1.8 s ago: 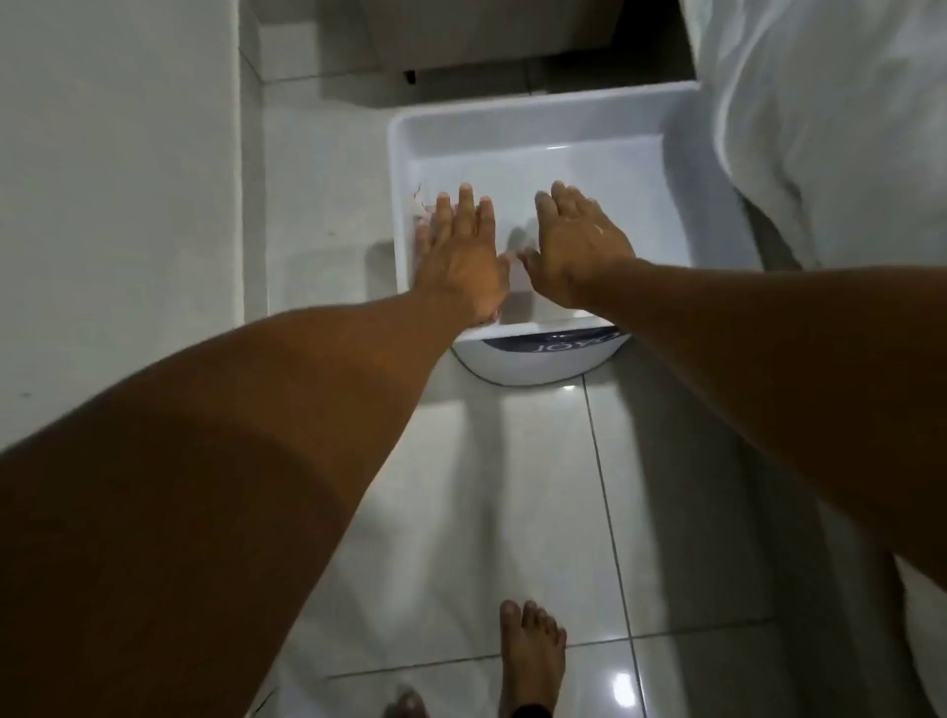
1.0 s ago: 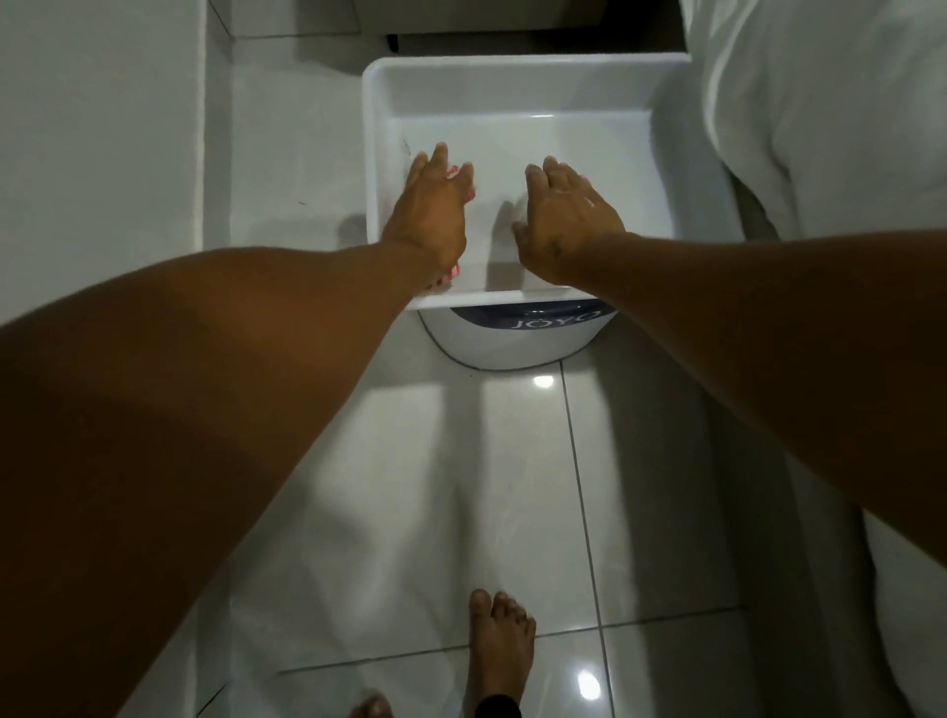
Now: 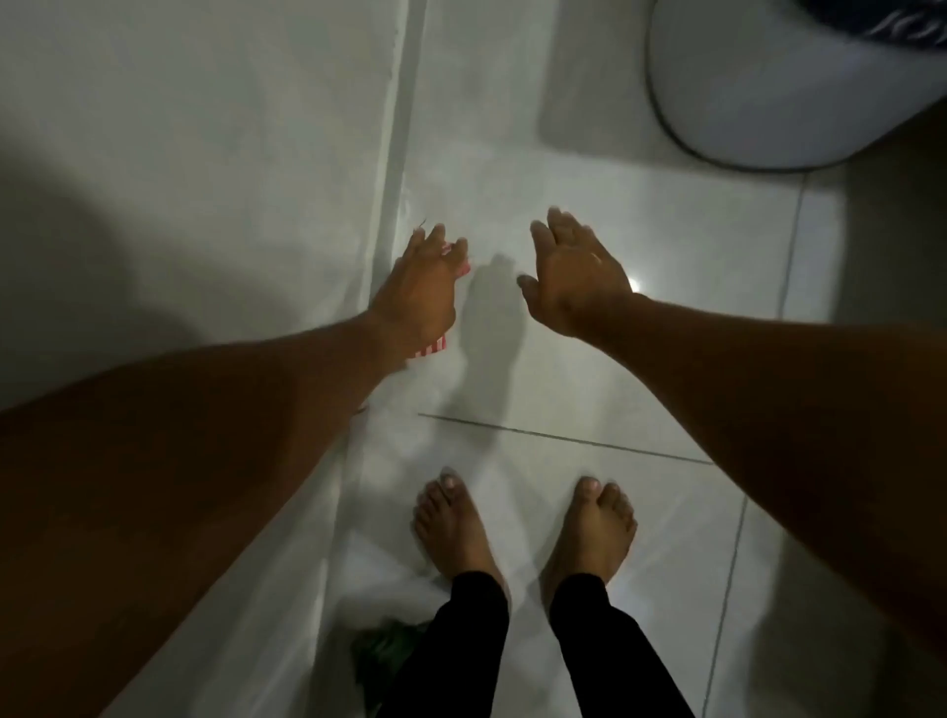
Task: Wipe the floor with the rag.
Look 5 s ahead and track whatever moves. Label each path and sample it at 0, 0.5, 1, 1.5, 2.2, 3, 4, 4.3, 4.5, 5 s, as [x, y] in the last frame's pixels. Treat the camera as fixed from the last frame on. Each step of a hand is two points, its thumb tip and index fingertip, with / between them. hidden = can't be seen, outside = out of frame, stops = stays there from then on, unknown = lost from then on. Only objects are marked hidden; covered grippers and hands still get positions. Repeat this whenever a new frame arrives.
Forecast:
red and white striped rag: [436, 296] [428, 308] [409, 324] [406, 260] [406, 267] [415, 216] [423, 153] [430, 120] [425, 177] [444, 101]
left hand: [428, 290]/[450, 230] [440, 355]/[423, 304] [425, 354]/[434, 306] [436, 283]/[438, 244] [422, 289]/[433, 251] [429, 233]/[437, 198] [447, 176]/[445, 129] [452, 148]/[457, 104] [441, 202]/[446, 156] [476, 129]/[473, 89]
right hand: [524, 276]/[542, 222] [514, 269]/[524, 226] [498, 242]/[531, 188] stops

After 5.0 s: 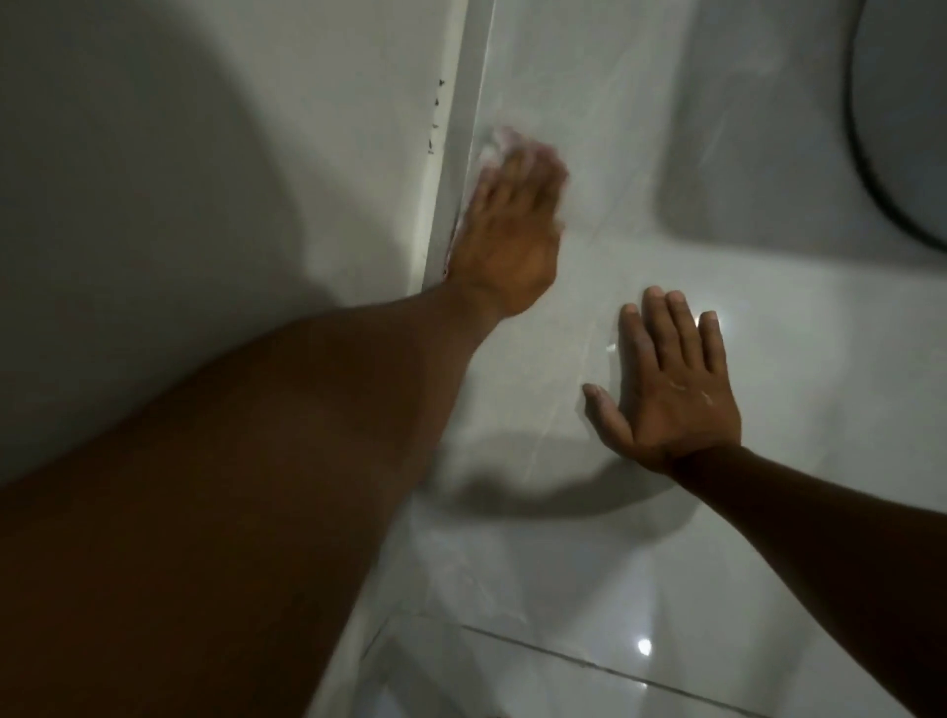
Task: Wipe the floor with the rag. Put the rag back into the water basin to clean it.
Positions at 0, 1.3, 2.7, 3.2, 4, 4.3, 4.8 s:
red and white striped rag: [511, 181] [463, 345] [495, 179] [468, 336] [460, 392] [533, 399] hidden
left hand: [556, 216]/[554, 156] [511, 380]/[498, 324] [519, 218]/[531, 156] [501, 372]/[507, 318] [490, 428]/[517, 368] [583, 409]/[626, 312] unknown
right hand: [596, 378]/[642, 300] [588, 382]/[636, 301] [597, 375]/[641, 302] [596, 375]/[642, 300] [596, 380]/[641, 303] [768, 387]/[786, 261] unknown

